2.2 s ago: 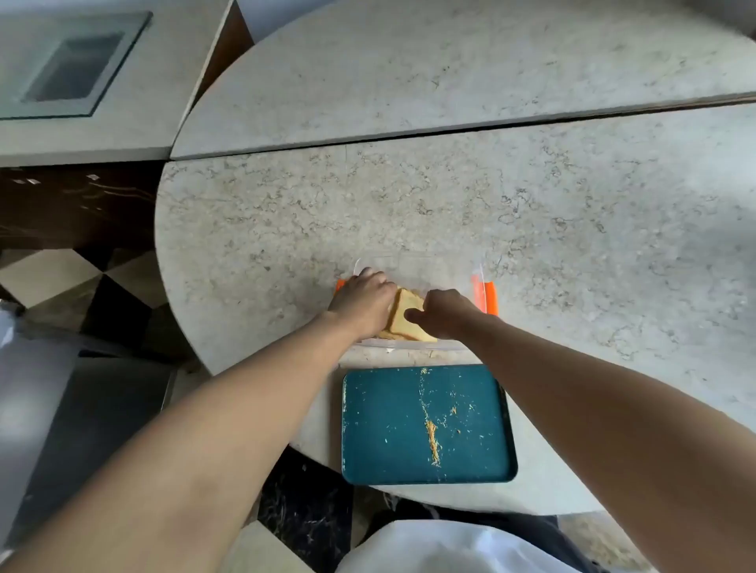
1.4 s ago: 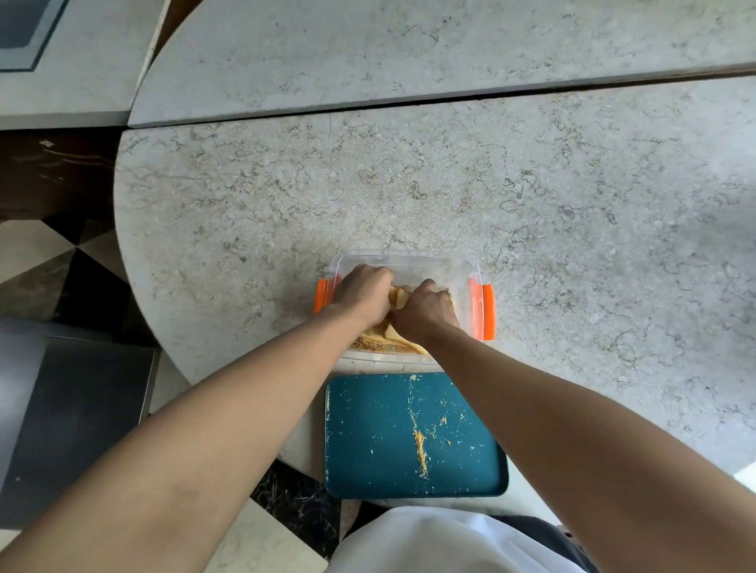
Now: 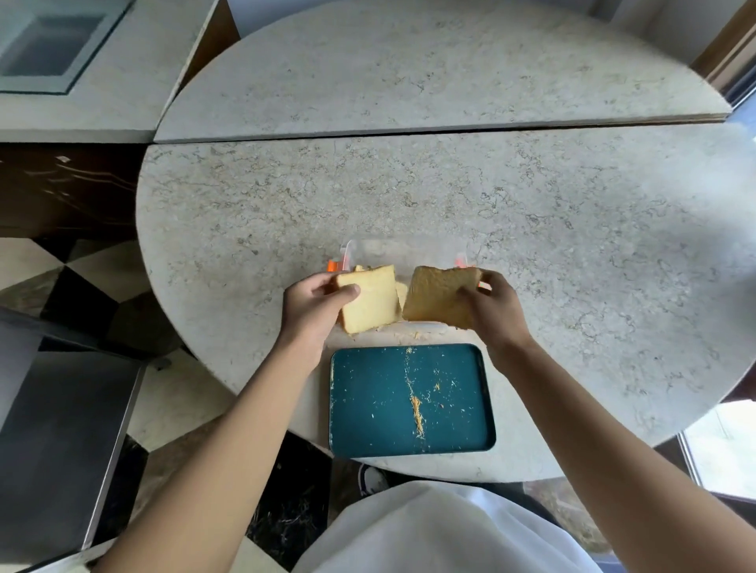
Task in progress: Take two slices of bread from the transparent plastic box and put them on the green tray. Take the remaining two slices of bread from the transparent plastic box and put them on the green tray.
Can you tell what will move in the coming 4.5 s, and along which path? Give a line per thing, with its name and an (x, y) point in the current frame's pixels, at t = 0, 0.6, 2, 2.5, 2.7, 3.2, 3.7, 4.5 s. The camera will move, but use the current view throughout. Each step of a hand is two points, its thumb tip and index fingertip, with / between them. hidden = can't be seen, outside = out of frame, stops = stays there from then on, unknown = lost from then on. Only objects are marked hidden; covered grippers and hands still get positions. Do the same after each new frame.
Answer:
slice of bread: (442, 295) (452, 374) (443, 370) stops
slice of bread: (367, 299) (371, 381) (375, 373) stops
slice of bread: hidden (361, 283) (361, 283) (361, 283) hidden hidden hidden (382, 313)
left hand: (358, 293)/(351, 277) (359, 376)/(357, 368) (357, 349)/(357, 343) (375, 296)/(381, 292) (378, 275)/(373, 265) (372, 277)/(379, 258) (377, 276)/(379, 276) (371, 287)/(378, 287)
right hand: (462, 291)/(464, 277) (468, 372)/(465, 361) (454, 360)/(454, 345) (407, 320)/(396, 311) (404, 287)/(395, 277) (373, 300)/(388, 279) (357, 304)/(386, 281) (398, 308)/(409, 280)

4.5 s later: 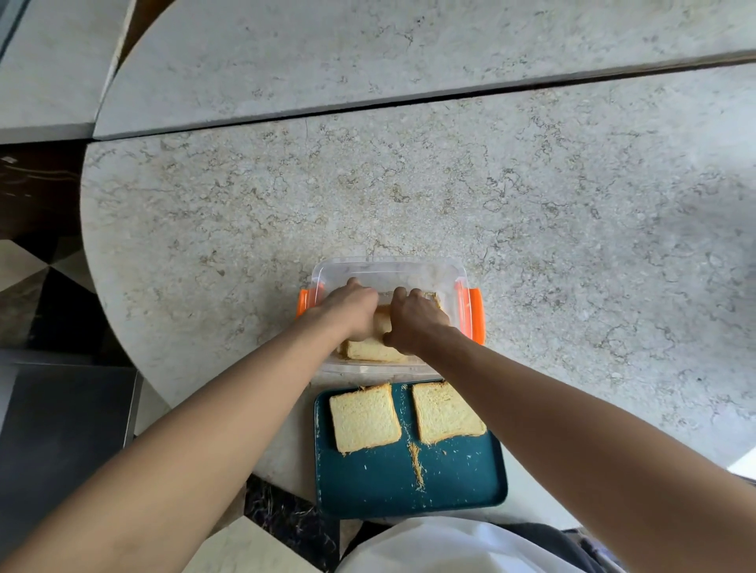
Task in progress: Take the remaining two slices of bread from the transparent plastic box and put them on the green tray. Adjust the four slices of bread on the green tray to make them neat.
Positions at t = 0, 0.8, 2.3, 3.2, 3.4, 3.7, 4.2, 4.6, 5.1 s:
slice of bread: (385, 327) (399, 327) (445, 415) (460, 463) (461, 462) (463, 464) (459, 470) stops
slice of bread: (370, 347) (382, 342) (346, 437) (363, 474) stops
left hand: (354, 318)/(364, 315) (368, 339)/(377, 328) (327, 445)/(331, 434) (352, 479)/(349, 458) (349, 473)/(340, 443) (346, 468)/(331, 437) (322, 469)/(321, 443) (342, 433)/(332, 400) (338, 445)/(329, 406)
right hand: (388, 338)/(401, 301) (416, 329)/(420, 321) (467, 401)/(464, 402) (475, 451)/(481, 450) (483, 452)/(491, 430) (491, 449)/(494, 418) (424, 450)/(421, 425) (376, 433)/(394, 411) (368, 428)/(379, 431)

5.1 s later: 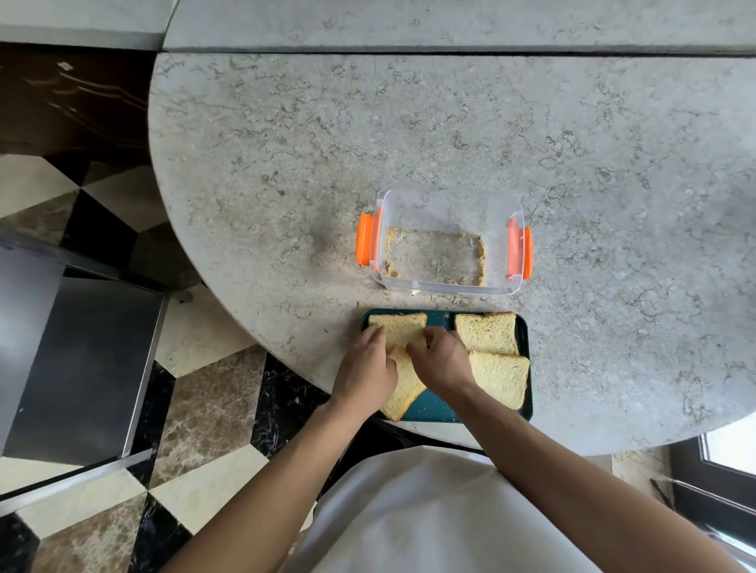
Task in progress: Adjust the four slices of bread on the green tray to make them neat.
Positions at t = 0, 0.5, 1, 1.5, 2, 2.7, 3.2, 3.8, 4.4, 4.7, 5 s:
slice of bread: (487, 333) (487, 333) (487, 333) (487, 333) (487, 333) (487, 333) (487, 333) (486, 334) (495, 336) (498, 335) (502, 345)
left hand: (385, 354)/(377, 321) (391, 357)/(384, 319) (365, 375)/(347, 350) (374, 398)/(368, 373) (387, 396)/(400, 375) (380, 400)/(393, 377) (390, 390)/(394, 371) (461, 352)/(455, 329) (468, 353)/(476, 342) (464, 352)/(468, 335) (470, 374)/(474, 356)
right hand: (414, 343)/(421, 350) (412, 339)/(416, 335) (411, 369)/(417, 344) (423, 378)/(422, 370) (434, 404)/(442, 412) (419, 395)/(429, 405) (432, 387)/(435, 402) (504, 359)/(519, 328) (501, 355)/(512, 341) (510, 360)/(517, 336) (526, 389)/(533, 363)

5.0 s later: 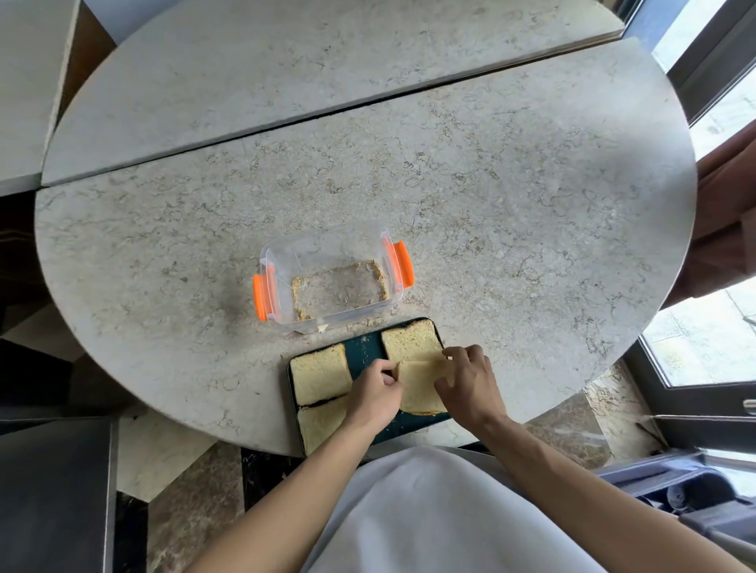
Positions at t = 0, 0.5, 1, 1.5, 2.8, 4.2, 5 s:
slice of bread: (424, 385) (422, 398) stops
left hand: (395, 384)/(396, 367) (399, 399)/(404, 394) (406, 396)/(402, 389) (402, 389)/(394, 375) (374, 395)/(387, 381) (306, 410)/(303, 384) (312, 430)/(306, 405)
right hand: (446, 380)/(448, 354) (442, 381)/(437, 367) (442, 379)/(440, 372) (441, 381)/(438, 363) (440, 384)/(435, 360) (375, 380)/(365, 361) (364, 399)/(357, 381)

